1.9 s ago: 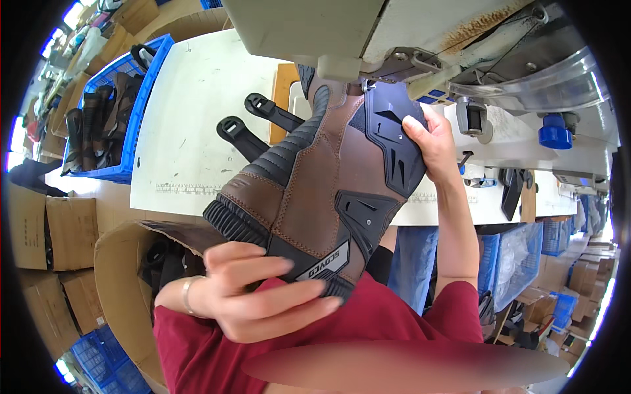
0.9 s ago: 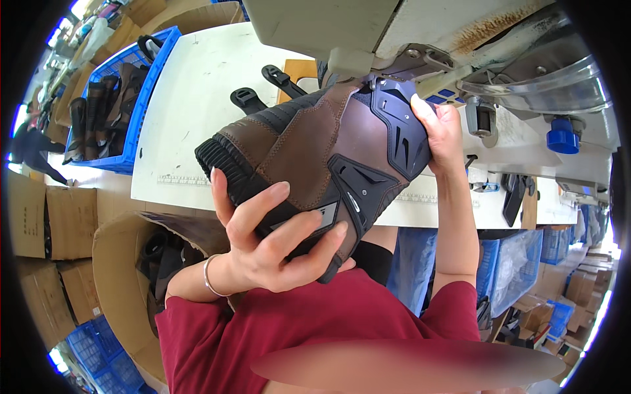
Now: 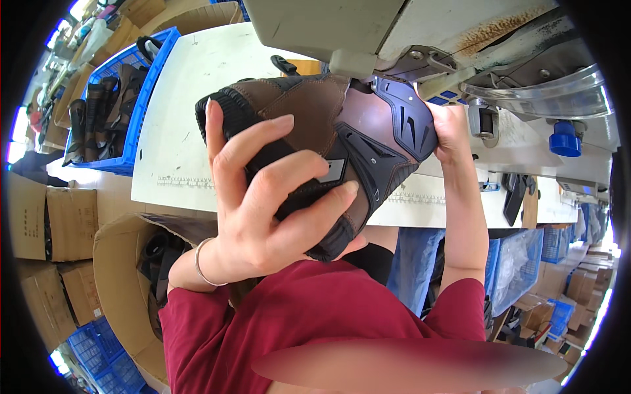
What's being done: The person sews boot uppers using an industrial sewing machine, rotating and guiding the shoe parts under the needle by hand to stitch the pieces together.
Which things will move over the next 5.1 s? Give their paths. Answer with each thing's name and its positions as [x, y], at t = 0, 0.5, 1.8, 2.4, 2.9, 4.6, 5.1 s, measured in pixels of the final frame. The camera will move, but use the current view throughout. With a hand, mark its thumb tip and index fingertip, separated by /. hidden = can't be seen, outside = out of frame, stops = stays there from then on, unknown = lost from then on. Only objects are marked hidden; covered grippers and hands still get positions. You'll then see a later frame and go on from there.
brown and black boot upper: [325, 148] [326, 136] [321, 105] [320, 103] [319, 102] [279, 101] [270, 154]
left hand: [360, 231]/[348, 189] [338, 220]/[325, 165] [243, 74]/[236, 41] [245, 60]/[240, 30] [244, 56]/[239, 27] [204, 124]/[198, 105] [280, 221]/[260, 190]
right hand: [413, 104]/[426, 86] [410, 107]/[416, 96] [414, 122]/[406, 113] [390, 143]/[383, 136] [402, 131]/[391, 123] [503, 160]/[497, 144] [348, 161]/[344, 152]

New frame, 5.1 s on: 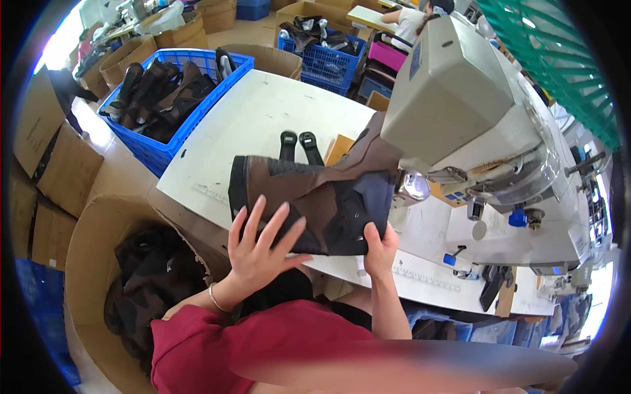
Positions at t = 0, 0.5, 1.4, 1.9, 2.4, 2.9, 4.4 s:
brown and black boot upper: [314, 202] [325, 204] [328, 197] [331, 196] [335, 187] [347, 164] [275, 247]
left hand: [306, 256]/[302, 226] [295, 244]/[312, 219] [301, 235]/[317, 226] [314, 238]/[326, 231] [311, 218]/[326, 211] [323, 189]/[340, 176] [230, 232]/[232, 189]
right hand: [370, 226]/[366, 219] [376, 226]/[369, 220] [376, 223]/[369, 215] [372, 248]/[372, 236] [377, 232]/[373, 230] [393, 207]/[386, 203] [312, 242]/[317, 229]

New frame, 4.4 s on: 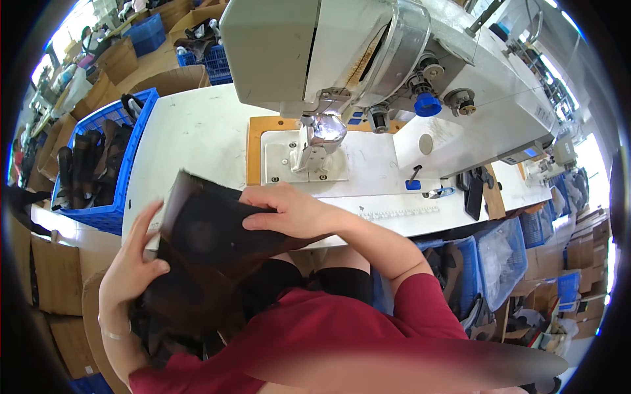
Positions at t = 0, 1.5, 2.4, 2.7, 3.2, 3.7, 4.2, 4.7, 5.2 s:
brown and black boot upper: [217, 246] [253, 158] [255, 156] [259, 152] [276, 143] [258, 149] hidden hidden hidden
brown and black boot upper: hidden hidden hidden hidden hidden hidden [482, 306] [474, 333] [491, 277]
left hand: [170, 250]/[164, 212] [213, 186]/[243, 166] [208, 183]/[238, 162] [206, 166]/[240, 145] [225, 121]/[244, 106] [192, 145]/[217, 124] [83, 240]/[75, 224] [150, 186]/[151, 171] [404, 306]/[421, 267]
right hand: [248, 228]/[250, 214] [321, 170]/[318, 162] [316, 214]/[316, 225] [320, 193]/[316, 206] [321, 154]/[310, 153] [301, 178]/[296, 182] [424, 236]/[418, 230] [474, 348]/[476, 346] [488, 315]/[494, 309]

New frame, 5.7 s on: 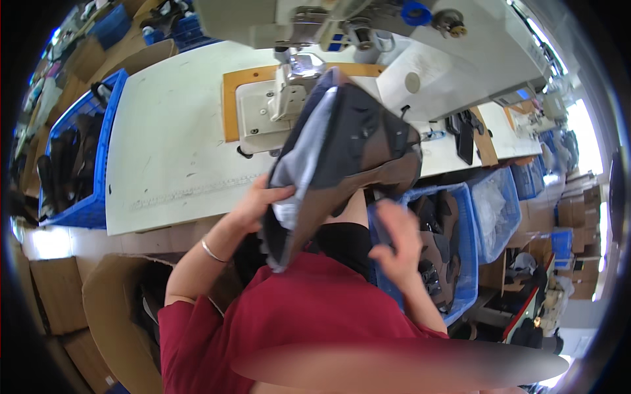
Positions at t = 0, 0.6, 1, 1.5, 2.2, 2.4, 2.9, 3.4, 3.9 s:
brown and black boot upper: [340, 158] [264, 197] [277, 179] [328, 161] [321, 94] [317, 86] [289, 83] [292, 70] [297, 69]
left hand: [293, 190]/[296, 174] [268, 179]/[276, 171] [283, 162]/[300, 164] [327, 132]/[340, 139] [289, 72]/[299, 85] [275, 70]/[288, 79] [271, 81]/[276, 79] [269, 75]/[275, 66] [267, 78]/[273, 65]
right hand: [367, 248]/[383, 212] [342, 160]/[343, 144] [475, 128]/[477, 118] [561, 97]/[558, 96] [412, 71]/[416, 54] [410, 50]/[404, 52] [393, 53]/[392, 50] [390, 51]/[394, 49] [397, 60]/[395, 56]

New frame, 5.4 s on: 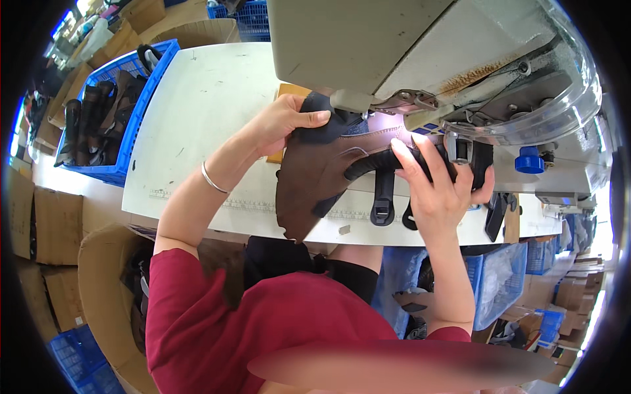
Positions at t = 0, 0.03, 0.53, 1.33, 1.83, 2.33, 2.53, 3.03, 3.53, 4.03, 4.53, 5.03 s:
brown and black boot upper: [355, 153] [356, 153] [358, 165] [362, 164] [363, 164] [368, 158] [368, 154] [374, 144] [360, 130] [347, 122] [337, 114] [306, 104]
left hand: [329, 114]/[334, 116] [329, 114]/[334, 117] [331, 139]/[337, 139] [346, 147]/[346, 149] [347, 144]/[348, 144] [348, 129]/[350, 130] [349, 122]/[350, 124] [344, 107]/[350, 113] [340, 108]/[345, 116] [342, 116]/[345, 121] [336, 104]/[345, 114] [323, 139]/[313, 161]
right hand: [410, 165]/[403, 149] [411, 164]/[404, 148] [446, 156]/[450, 146] [395, 134]/[385, 128] [388, 136]/[384, 133] [397, 123]/[383, 125] [399, 117]/[384, 124] [408, 110]/[402, 106] [383, 181]/[376, 154] [401, 163]/[389, 144] [412, 143]/[386, 126] [409, 136]/[408, 122]

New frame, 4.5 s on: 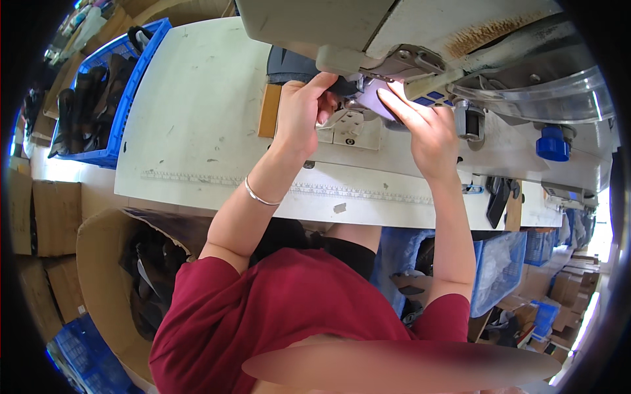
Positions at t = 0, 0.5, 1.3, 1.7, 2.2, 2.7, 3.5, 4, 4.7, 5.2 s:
brown and black boot upper: [330, 84] [300, 75] [310, 171] [367, 175] [369, 162] [362, 158] [331, 173] [312, 169] [310, 163] [312, 150]
left hand: [329, 73]/[339, 84] [314, 109]/[302, 133] [251, 266]/[260, 222] [374, 321]/[379, 259] [367, 279]/[379, 254] [342, 268]/[362, 247] [256, 211]/[283, 208] [313, 258]/[318, 248] [330, 259]/[320, 238] [343, 239]/[333, 215]
right hand: [413, 117]/[384, 97] [410, 110]/[409, 96] [373, 130]/[373, 133] [391, 96]/[390, 85] [388, 99]/[399, 87] [393, 92]/[399, 84] [391, 105]/[387, 104] [398, 121]/[390, 108] [402, 108]/[393, 104] [404, 96]/[403, 88]

